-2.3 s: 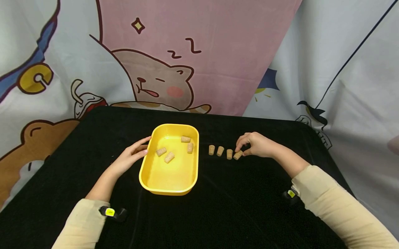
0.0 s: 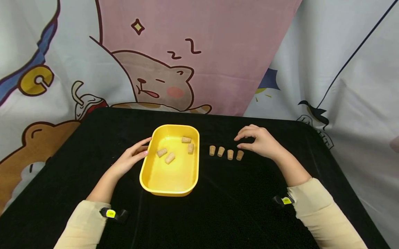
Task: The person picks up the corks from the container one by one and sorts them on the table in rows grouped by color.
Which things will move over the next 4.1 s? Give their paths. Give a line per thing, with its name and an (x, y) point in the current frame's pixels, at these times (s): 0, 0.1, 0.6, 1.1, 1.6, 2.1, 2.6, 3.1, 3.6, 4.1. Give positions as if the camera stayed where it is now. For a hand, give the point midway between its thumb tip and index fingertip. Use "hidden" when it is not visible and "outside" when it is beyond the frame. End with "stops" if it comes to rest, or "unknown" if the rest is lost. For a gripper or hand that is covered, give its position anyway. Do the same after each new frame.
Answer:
right hand: (241, 145) (238, 145) (219, 149) (196, 152) (180, 156) (173, 156) (172, 158) (173, 159) (172, 158) (171, 155)

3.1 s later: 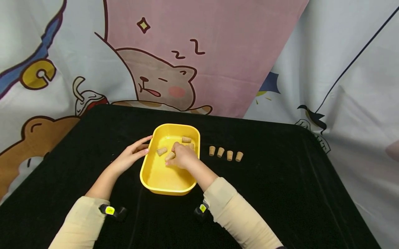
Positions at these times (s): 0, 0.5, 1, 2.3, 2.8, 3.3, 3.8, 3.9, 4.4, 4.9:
tan cork: (170, 157) (170, 156) (169, 153) (177, 148) (195, 150) (209, 152) (211, 159) (212, 161) stops
right hand: (173, 158) (173, 157) (171, 154) (180, 150) (198, 153) (213, 154) (216, 160) (216, 162) stops

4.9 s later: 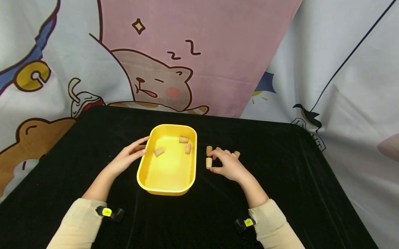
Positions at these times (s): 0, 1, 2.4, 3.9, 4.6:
tan cork: (159, 151) (159, 151) (159, 151) (160, 147) (180, 141)
right hand: (213, 163) (186, 149) (162, 149) (166, 148) (187, 143)

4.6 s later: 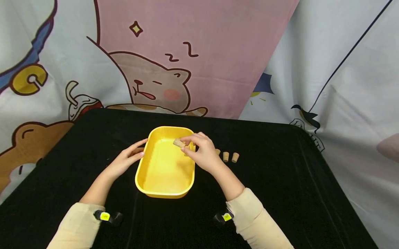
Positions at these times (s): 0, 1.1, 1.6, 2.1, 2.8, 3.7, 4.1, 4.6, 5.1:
tan cork: (179, 143) (215, 155) (218, 160) (218, 164) (217, 166) hidden hidden hidden hidden
right hand: (185, 145) (221, 158) (223, 163) (222, 167) (221, 169) (200, 150) (192, 147) (190, 149) (190, 150)

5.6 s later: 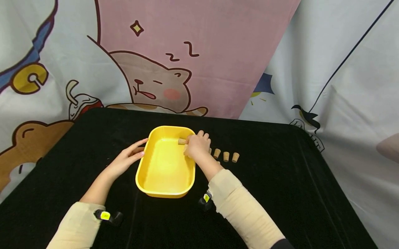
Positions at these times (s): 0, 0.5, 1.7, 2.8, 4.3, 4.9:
tan cork: (186, 149) (187, 144) (195, 141) (220, 159) (227, 168) (227, 169)
right hand: (190, 150) (190, 145) (198, 143) (225, 161) (232, 168) (223, 154)

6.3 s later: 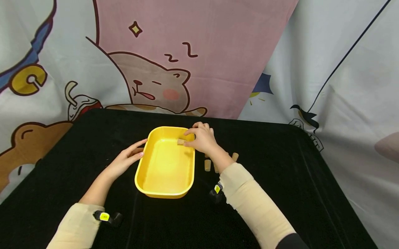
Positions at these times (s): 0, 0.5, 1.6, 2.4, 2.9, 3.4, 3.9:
tan cork: (181, 142) (181, 142) (181, 143) (179, 138) (180, 133) (189, 133) (202, 134)
right hand: (188, 139) (184, 139) (184, 142) (182, 137) (184, 133) (193, 134) (206, 135)

